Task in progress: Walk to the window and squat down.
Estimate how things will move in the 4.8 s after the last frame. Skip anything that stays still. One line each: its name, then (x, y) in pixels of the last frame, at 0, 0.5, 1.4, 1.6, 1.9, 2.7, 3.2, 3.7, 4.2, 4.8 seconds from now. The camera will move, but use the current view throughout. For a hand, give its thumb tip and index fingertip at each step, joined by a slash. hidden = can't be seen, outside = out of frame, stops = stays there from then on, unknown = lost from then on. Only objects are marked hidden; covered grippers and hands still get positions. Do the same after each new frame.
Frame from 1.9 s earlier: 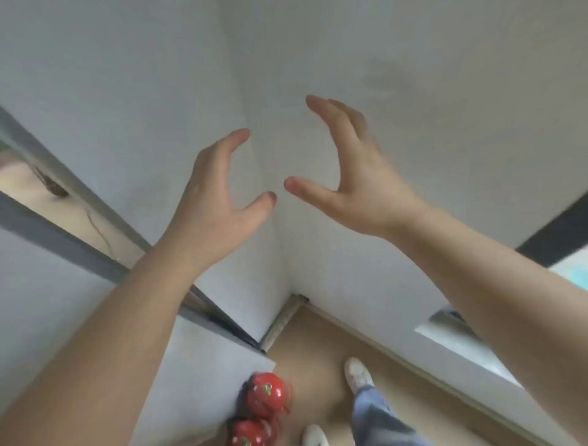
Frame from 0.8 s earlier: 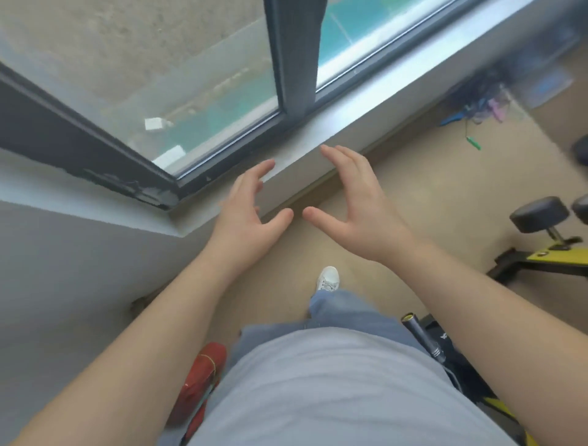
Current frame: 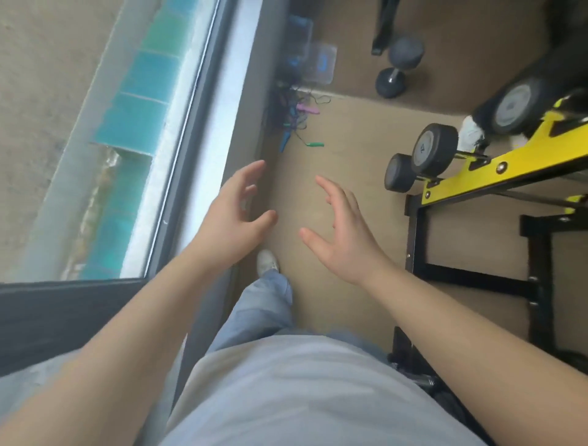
left hand: (273, 211)/(263, 161) (304, 73)/(308, 37) outside outside outside outside outside outside outside outside
right hand: (302, 228)/(318, 177) (342, 84)/(363, 47) outside outside outside outside outside outside outside outside

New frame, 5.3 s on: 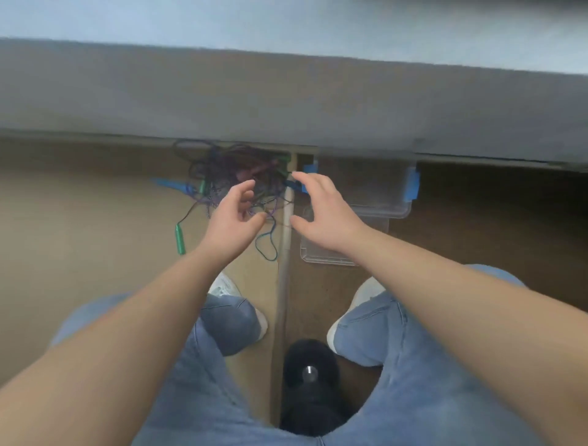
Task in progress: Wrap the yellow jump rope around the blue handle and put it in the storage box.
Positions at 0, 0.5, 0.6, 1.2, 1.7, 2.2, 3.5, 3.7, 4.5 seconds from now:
yellow jump rope with blue handles: (290, 184) (290, 184) (290, 184) (259, 180) (265, 189) (279, 198) (316, 241) (305, 248) (295, 243)
left hand: (263, 213)/(253, 182) (252, 216)/(243, 199) (249, 216)/(238, 200) (232, 181)/(223, 164) (255, 210)/(252, 183) (267, 215)/(257, 190) (277, 252)/(282, 255) (301, 261)/(305, 265) (297, 251)/(299, 251)
right hand: (291, 216)/(295, 173) (266, 216)/(265, 187) (267, 215)/(266, 188) (257, 196)/(255, 185) (266, 194)/(266, 196) (279, 202)/(276, 204) (361, 243)/(357, 221) (316, 277)/(304, 238) (309, 273)/(307, 227)

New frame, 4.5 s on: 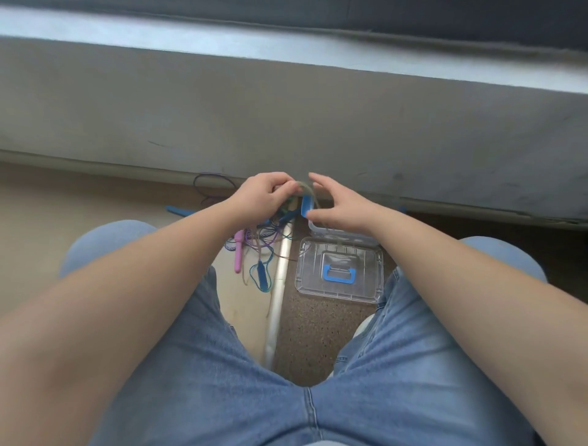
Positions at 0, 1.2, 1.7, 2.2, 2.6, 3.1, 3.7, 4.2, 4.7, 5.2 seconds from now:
yellow jump rope with blue handles: (296, 195) (295, 220) (353, 195) (316, 213) (303, 224) (332, 229) (302, 233) (304, 227) (308, 234) (304, 222)
left hand: (298, 182)/(299, 194) (280, 189)/(299, 210) (265, 248)/(262, 259) (281, 200)/(287, 203) (278, 184)/(284, 185) (322, 243)/(327, 253) (290, 192)/(297, 191) (278, 188)/(287, 193) (294, 202)/(282, 226) (281, 183)/(290, 216)
right hand: (307, 214)/(307, 180) (284, 221)/(280, 225) (350, 185)/(348, 189) (306, 217)/(307, 227) (290, 234)/(293, 239) (329, 196)/(325, 191) (294, 232)/(288, 236) (295, 231)/(298, 240) (300, 246)/(296, 247) (298, 233)/(299, 238)

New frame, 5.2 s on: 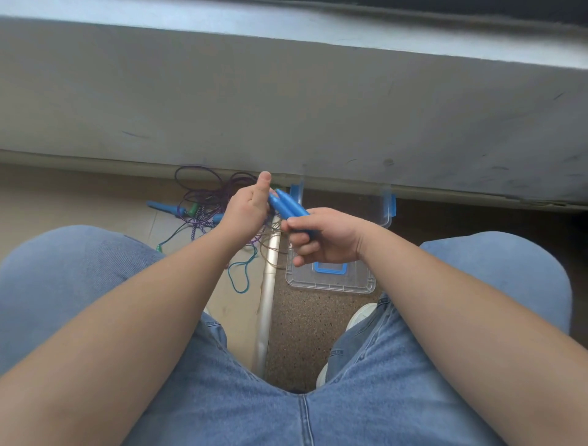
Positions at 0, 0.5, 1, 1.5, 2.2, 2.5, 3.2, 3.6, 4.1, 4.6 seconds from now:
yellow jump rope with blue handles: (291, 212) (295, 234) (276, 240) (300, 221) (305, 194) (288, 242) (302, 223) (285, 224) (283, 253) (315, 196)
left hand: (265, 171)/(276, 206) (297, 237)/(276, 247) (287, 217)/(264, 228) (293, 233)/(280, 245) (289, 204)/(285, 230) (298, 224)/(265, 233) (303, 229)/(278, 244) (277, 206)/(256, 230) (298, 223)/(265, 229) (296, 220)/(278, 237)
right hand: (284, 223)/(285, 230) (308, 238)/(309, 233) (282, 247)/(284, 246) (308, 230)/(312, 229) (305, 206)/(310, 214) (303, 246)/(306, 246) (313, 235)/(316, 233) (284, 242)/(301, 244) (300, 254)/(308, 254) (318, 212)/(324, 215)

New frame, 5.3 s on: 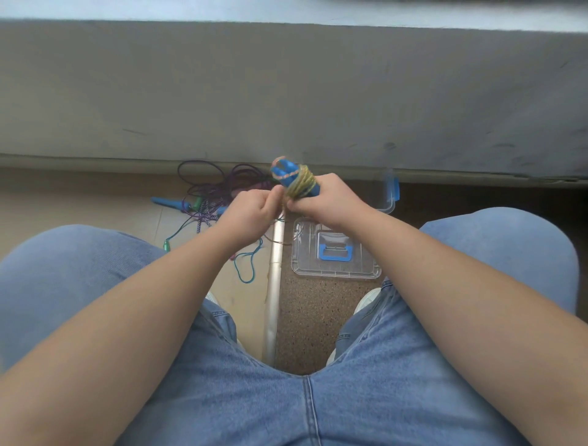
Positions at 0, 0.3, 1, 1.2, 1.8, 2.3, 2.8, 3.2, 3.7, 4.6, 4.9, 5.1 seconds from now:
yellow jump rope with blue handles: (300, 181) (310, 209) (303, 183) (310, 202) (287, 238) (288, 216) (293, 204) (294, 202) (306, 210) (298, 213) (290, 208) (296, 215)
left hand: (278, 188)/(271, 219) (306, 215)/(281, 223) (288, 199)/(287, 221) (306, 225)/(292, 239) (294, 209)/(268, 224) (278, 193)/(271, 212) (288, 191)/(290, 191) (289, 192)/(287, 191) (291, 194)/(292, 182) (287, 191)/(288, 188) (274, 189)/(275, 184) (286, 192)/(290, 187)
right hand: (290, 204)/(300, 210) (322, 220)/(326, 219) (301, 207)/(311, 210) (319, 216)/(326, 213) (302, 239)/(311, 238) (285, 233)/(288, 188) (294, 184)/(289, 186) (299, 177)/(298, 184) (304, 187)/(294, 191) (302, 193)/(292, 196) (304, 175)/(293, 174) (300, 175)/(289, 174)

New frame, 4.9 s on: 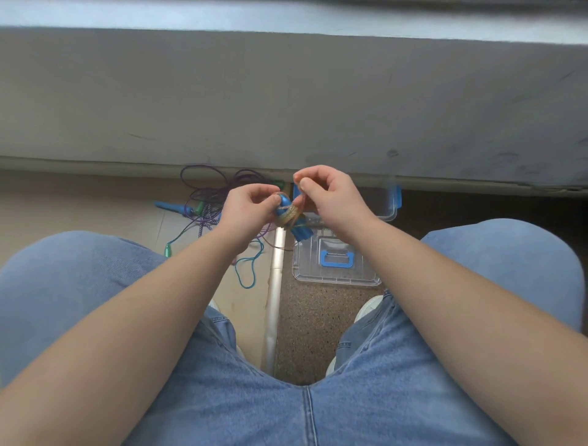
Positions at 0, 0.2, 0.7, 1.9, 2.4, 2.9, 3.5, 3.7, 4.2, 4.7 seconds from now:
yellow jump rope with blue handles: (291, 215) (298, 222) (291, 213) (297, 223) (297, 226) (291, 224) (299, 227) (297, 226) (306, 231) (306, 231)
left hand: (276, 197)/(277, 191) (288, 199)/(292, 195) (280, 192)/(284, 188) (295, 206)/(299, 198) (291, 208)/(291, 195) (289, 202)/(286, 194) (281, 199)/(284, 199) (277, 198)/(277, 190) (283, 203)/(284, 190) (282, 206)/(290, 206)
right hand: (306, 183)/(296, 181) (302, 183)/(292, 182) (311, 168)/(302, 168) (302, 200)/(290, 200) (306, 207)/(295, 210) (299, 206)/(293, 203) (279, 203)/(280, 192) (273, 208)/(275, 192) (288, 218)/(290, 202) (286, 218)/(288, 203)

